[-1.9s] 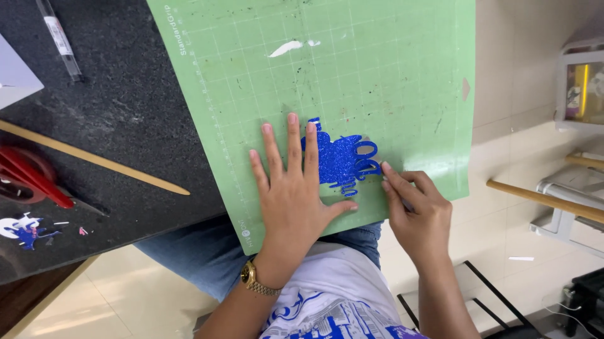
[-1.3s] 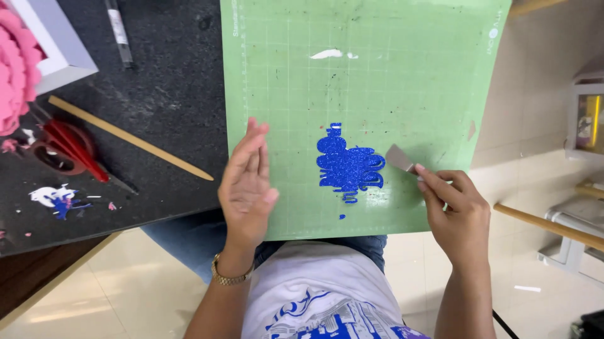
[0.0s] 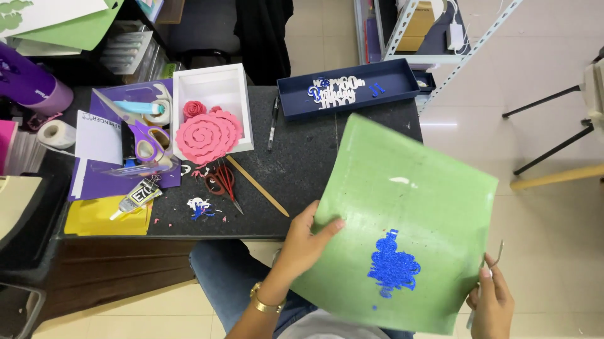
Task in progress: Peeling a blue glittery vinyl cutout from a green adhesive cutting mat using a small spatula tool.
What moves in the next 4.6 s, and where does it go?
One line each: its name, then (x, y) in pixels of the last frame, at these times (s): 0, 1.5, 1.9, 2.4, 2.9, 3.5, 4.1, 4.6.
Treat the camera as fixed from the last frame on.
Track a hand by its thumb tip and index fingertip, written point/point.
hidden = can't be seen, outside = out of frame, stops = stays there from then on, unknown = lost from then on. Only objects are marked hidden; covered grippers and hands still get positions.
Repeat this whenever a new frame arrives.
green cutting mat: (396, 224) (351, 196) (357, 196) (369, 195) (373, 191) (372, 188) stops
small metal spatula with white handle: (485, 278) (491, 290) (418, 273) (446, 270) (450, 254) (417, 258) (421, 259) (419, 254)
blue glittery vinyl cutout: (393, 266) (408, 243) (397, 230) hidden hidden hidden hidden hidden
left hand: (343, 223)/(341, 204) (344, 232)/(308, 194) (354, 208)/(303, 176) (404, 216)/(398, 180) (399, 222)/(385, 183) (406, 235)/(383, 185) stops
right hand: (483, 270)/(484, 253) (454, 285)/(468, 295) (378, 279)/(407, 265) (412, 271)/(431, 277) (450, 271)/(451, 247) (419, 281)/(421, 251) (424, 277)/(426, 248) (421, 275)/(423, 244)

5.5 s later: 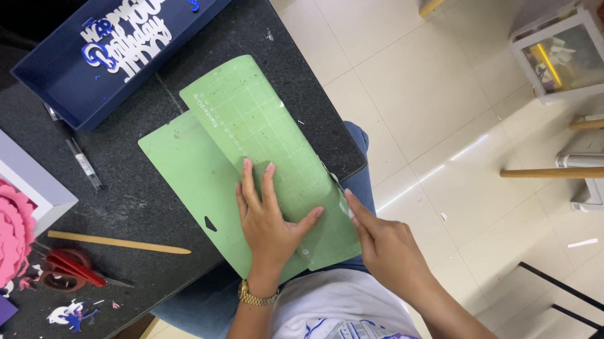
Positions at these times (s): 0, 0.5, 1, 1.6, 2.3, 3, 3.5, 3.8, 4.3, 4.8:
small metal spatula with white handle: (348, 207) (345, 207) (347, 201) (334, 194) (334, 194) (347, 210) (355, 237) (353, 235) (349, 229) (350, 227)
blue glittery vinyl cutout: (335, 180) (333, 178) (328, 171) (320, 170) (320, 169) (329, 186) (326, 184) stops
left hand: (323, 206)/(270, 166) (323, 207)/(270, 167) (320, 209)/(268, 169) (317, 213)/(265, 176) (317, 214)/(264, 177) stops
right hand: (362, 227)/(349, 192) (358, 228)/(346, 192) (355, 212)/(343, 183) (347, 216)/(333, 183) (346, 215)/(333, 183) (353, 221)/(341, 188) (367, 263)/(356, 233) (363, 259)/(352, 229) (359, 253)/(350, 221) (363, 253)/(350, 222)

